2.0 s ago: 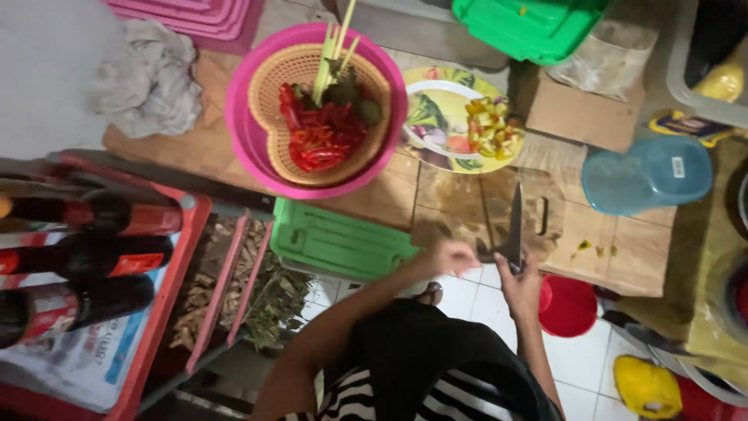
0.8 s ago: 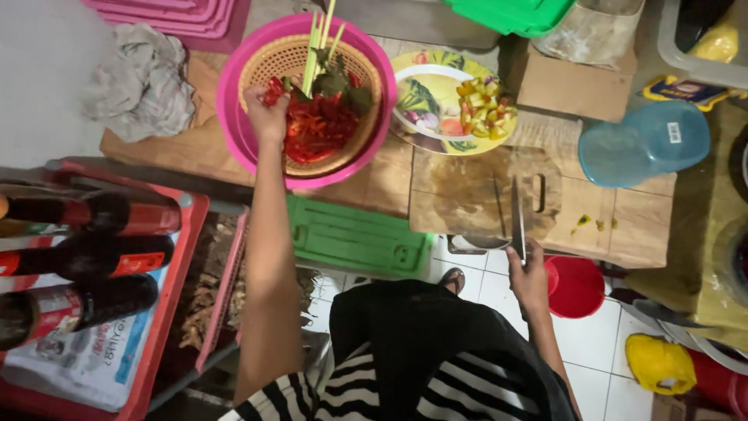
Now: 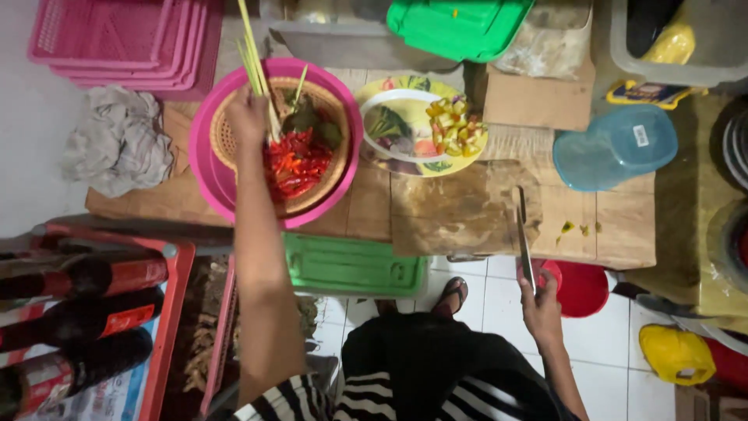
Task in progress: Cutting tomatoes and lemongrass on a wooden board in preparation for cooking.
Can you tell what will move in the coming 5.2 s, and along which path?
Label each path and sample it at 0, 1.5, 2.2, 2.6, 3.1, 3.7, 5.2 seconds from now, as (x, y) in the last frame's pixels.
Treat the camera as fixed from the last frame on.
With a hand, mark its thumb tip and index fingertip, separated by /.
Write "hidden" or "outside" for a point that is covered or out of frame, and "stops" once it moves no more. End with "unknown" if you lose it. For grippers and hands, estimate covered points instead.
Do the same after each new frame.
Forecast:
kitchen knife with white handle: (525, 248) (515, 249) (518, 144) (531, 179) (570, 232) (474, 229) (733, 255)
thick pale lemongrass stalk: (255, 76) (247, 86) (416, 191) (439, 208) (447, 196) (460, 150) (571, 238)
green lemongrass stalk: (251, 64) (251, 82) (425, 200) (444, 212) (467, 183) stops
thin yellowish lemongrass stalk: (252, 53) (250, 90) (417, 199) (437, 214) (455, 166) stops
left hand: (261, 100)/(259, 81) (259, 91)/(248, 74) (397, 195)/(399, 189) (432, 208)/(434, 206) (476, 187)/(478, 183) (501, 154)/(504, 147) (588, 242)/(595, 240)
right hand: (524, 283)/(540, 275) (503, 291)/(515, 288) (480, 187)/(485, 190) (523, 209)/(511, 211) (536, 263)/(547, 272) (486, 251)/(495, 260) (669, 280)/(679, 280)

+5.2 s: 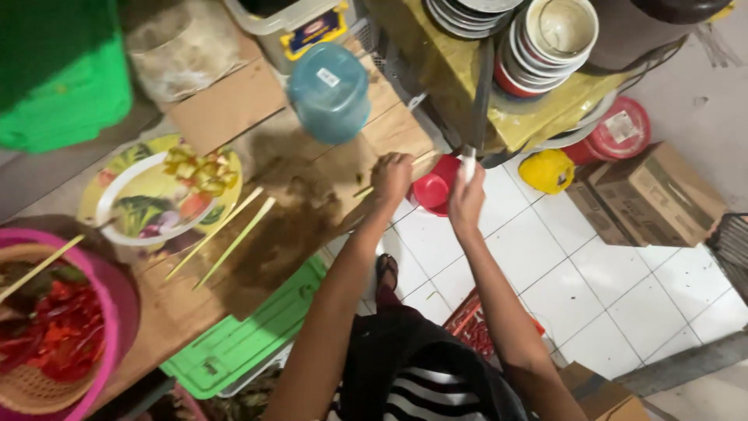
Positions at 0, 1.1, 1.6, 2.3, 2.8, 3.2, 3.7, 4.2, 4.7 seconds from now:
kitchen knife with white handle: (479, 113) (466, 100) (429, 131) (418, 131) (453, 126) (463, 121) (422, 131) stops
thick pale lemongrass stalk: (395, 174) (399, 172) (398, 174) (409, 167) (410, 169) (410, 163) (414, 160) (416, 157) (424, 157)
left hand: (409, 167)/(410, 161) (409, 163)/(407, 167) (387, 177)/(386, 180) (396, 171)/(398, 174) (398, 173)/(401, 176) (389, 173)/(386, 184) (392, 167)/(395, 172) (390, 172)/(391, 176) (394, 167)/(394, 169)
right hand: (459, 166)/(468, 157) (457, 135)/(466, 137) (432, 165)/(443, 165) (422, 169)/(434, 171) (452, 154)/(451, 156) (455, 148)/(460, 148) (424, 165)/(436, 165) (422, 169)/(434, 173) (423, 172)/(436, 169)

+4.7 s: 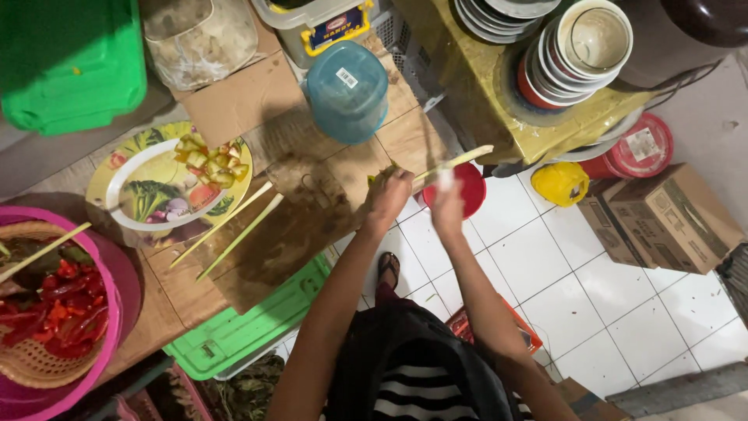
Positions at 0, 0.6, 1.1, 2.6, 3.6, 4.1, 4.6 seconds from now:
kitchen knife with white handle: (435, 146) (414, 139) (476, 127) (302, 244) (302, 240) (371, 229) (387, 249)
thick pale lemongrass stalk: (438, 171) (440, 168) (428, 175) (282, 233) (283, 227) (305, 208) (178, 164)
left hand: (407, 178)/(407, 180) (412, 180)/(407, 178) (418, 186)/(415, 179) (290, 238)/(287, 236) (294, 236)/(290, 235) (332, 200)/(318, 192) (183, 155)/(182, 158)
right hand: (436, 186)/(449, 183) (423, 191)/(435, 190) (469, 175)/(473, 170) (345, 270)/(314, 245) (343, 263)/(309, 240) (375, 257)/(378, 222) (392, 278)/(395, 240)

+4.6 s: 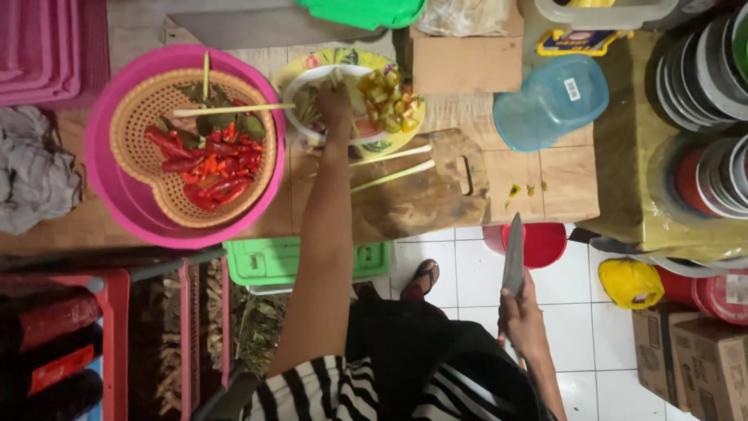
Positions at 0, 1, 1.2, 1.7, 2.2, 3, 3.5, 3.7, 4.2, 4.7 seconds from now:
kitchen knife with white handle: (513, 263) (483, 268) (484, 275) (745, 218) (700, 203) (576, 194) (572, 198) (586, 192) (571, 183) (563, 172)
green lemongrass stalk: (389, 178) (415, 180) (444, 189) (531, 202) (539, 203) (529, 207) (532, 206) (535, 204) (536, 203) (544, 204)
left hand: (342, 82)/(338, 84) (406, 189)/(408, 182) (430, 196)/(436, 188) (517, 202)/(514, 202) (524, 203)/(522, 206) (519, 207)/(517, 207) (520, 206)/(515, 207) (520, 203)/(516, 205) (499, 203)/(498, 203) (510, 200)/(509, 197)
right hand: (507, 291)/(522, 259) (498, 298)/(466, 295) (473, 352)/(466, 337) (678, 248)/(681, 241) (623, 227)/(635, 223) (560, 219)/(566, 225) (556, 224)/(566, 227) (569, 211)/(574, 215) (553, 217)/(562, 220) (548, 212)/(557, 215)

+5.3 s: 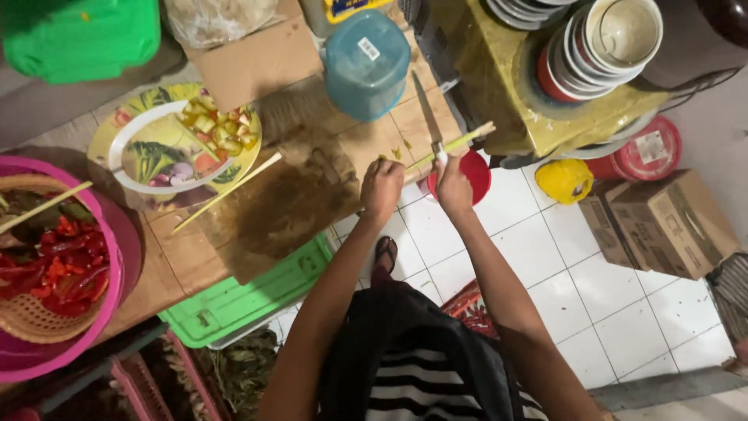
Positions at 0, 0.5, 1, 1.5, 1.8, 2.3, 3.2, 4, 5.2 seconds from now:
kitchen knife with white handle: (429, 120) (429, 112) (449, 123) (385, 183) (313, 238) (320, 234) (399, 208) (406, 221) (498, 108)
green lemongrass stalk: (439, 152) (456, 147) (446, 147) (286, 219) (267, 233) (253, 231) (306, 189) (172, 142) (169, 152)
thin yellowish lemongrass stalk: (229, 192) (229, 192) (229, 192) (229, 192) (229, 192) (229, 192) (229, 192) (229, 192) (398, 177)
left hand: (401, 173)/(400, 171) (414, 163)/(414, 162) (420, 166)/(422, 157) (266, 248)/(267, 240) (281, 238)/(278, 232) (282, 226)/(277, 227) (337, 186)/(324, 169) (197, 140)/(175, 120) (430, 159)/(436, 151)
right hand: (434, 162)/(445, 163) (433, 159)/(445, 160) (448, 164)/(449, 162) (398, 233)/(408, 218) (347, 273)/(345, 254) (348, 260)/(352, 252) (404, 238)/(405, 245) (411, 251)/(413, 260) (484, 168)/(493, 162)

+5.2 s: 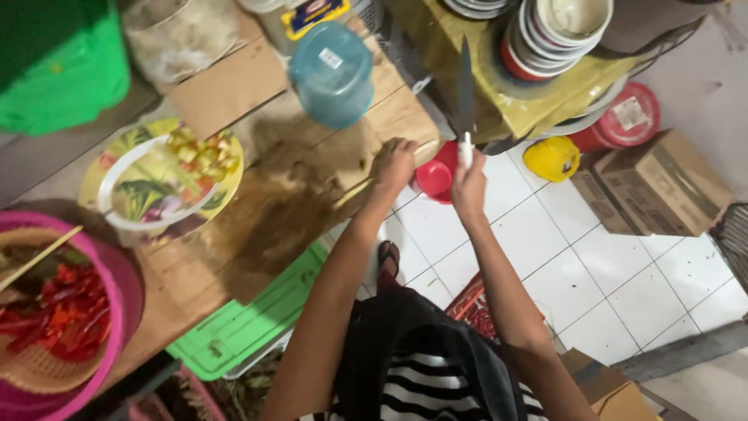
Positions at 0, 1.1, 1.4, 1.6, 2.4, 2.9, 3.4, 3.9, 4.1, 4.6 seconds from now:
kitchen knife with white handle: (465, 99) (441, 96) (449, 95) (437, 112) (428, 118) (414, 116) (412, 115) (438, 110) (471, 137) (315, 220)
thin yellowish lemongrass stalk: (380, 177) (393, 166) (396, 169) (405, 162) (425, 151) (437, 140) (435, 143) (420, 134) (370, 171) (284, 226)
left hand: (410, 156)/(414, 148) (378, 173)/(378, 174) (385, 169)/(386, 172) (392, 162)/(394, 163) (396, 159)/(396, 162) (404, 154)/(402, 157) (400, 165)/(396, 166) (398, 161)/(394, 157) (329, 225)/(325, 221) (279, 237)/(276, 234)
right hand: (460, 158)/(467, 151) (446, 140)/(454, 141) (444, 149)/(454, 148) (439, 149)/(448, 149) (432, 157)/(446, 152) (421, 162)/(432, 164) (419, 165)/(429, 168) (440, 172)/(445, 156) (467, 189)/(467, 177) (343, 250)/(344, 233)

